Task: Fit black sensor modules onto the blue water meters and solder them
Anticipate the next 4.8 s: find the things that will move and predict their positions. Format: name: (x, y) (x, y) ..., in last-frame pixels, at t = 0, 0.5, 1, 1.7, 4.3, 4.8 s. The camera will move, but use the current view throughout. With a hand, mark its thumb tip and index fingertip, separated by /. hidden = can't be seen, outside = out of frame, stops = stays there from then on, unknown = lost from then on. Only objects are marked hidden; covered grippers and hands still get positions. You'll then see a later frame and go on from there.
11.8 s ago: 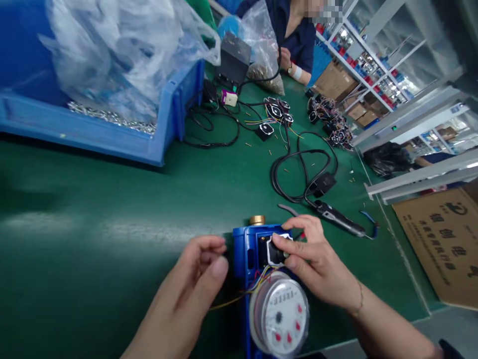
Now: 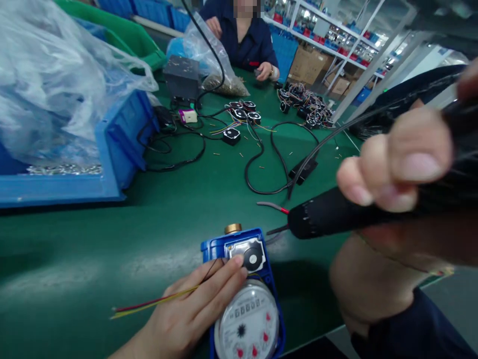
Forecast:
blue water meter: (245, 297) (252, 279) (255, 293) (259, 297) hidden (231, 318)
black sensor module with white rim: (250, 256) (249, 255) (249, 254) (252, 253) (251, 267) (251, 267)
left hand: (217, 296)/(245, 278) (216, 291)/(247, 273) (221, 286)/(248, 272) (224, 281)/(258, 269) unknown

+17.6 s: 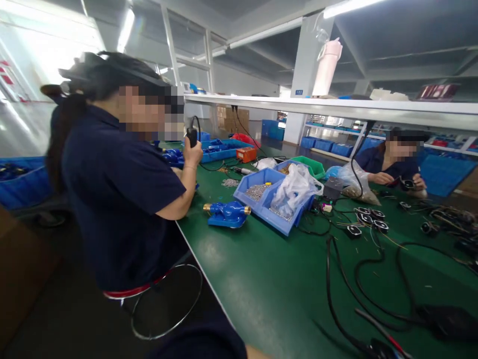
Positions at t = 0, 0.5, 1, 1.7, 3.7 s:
black electric screwdriver: (382, 351) hidden hidden outside outside
blue water meter: (226, 213) (232, 216) (254, 263) outside outside
blue water meter: hidden (223, 204) (223, 204) (223, 204) (232, 221)

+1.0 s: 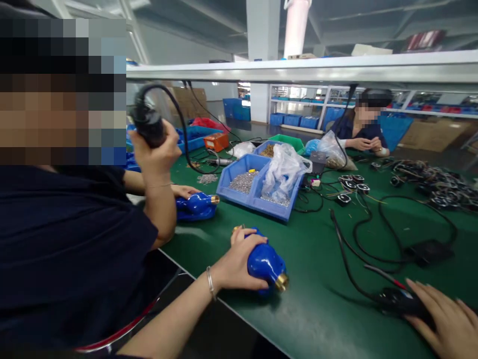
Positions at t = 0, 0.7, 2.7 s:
blue water meter: (262, 261) (362, 326) (389, 326)
blue water meter: (195, 206) (195, 206) (219, 220)
left hand: (265, 289)/(266, 242) outside/(381, 301) (232, 230)/(228, 207)

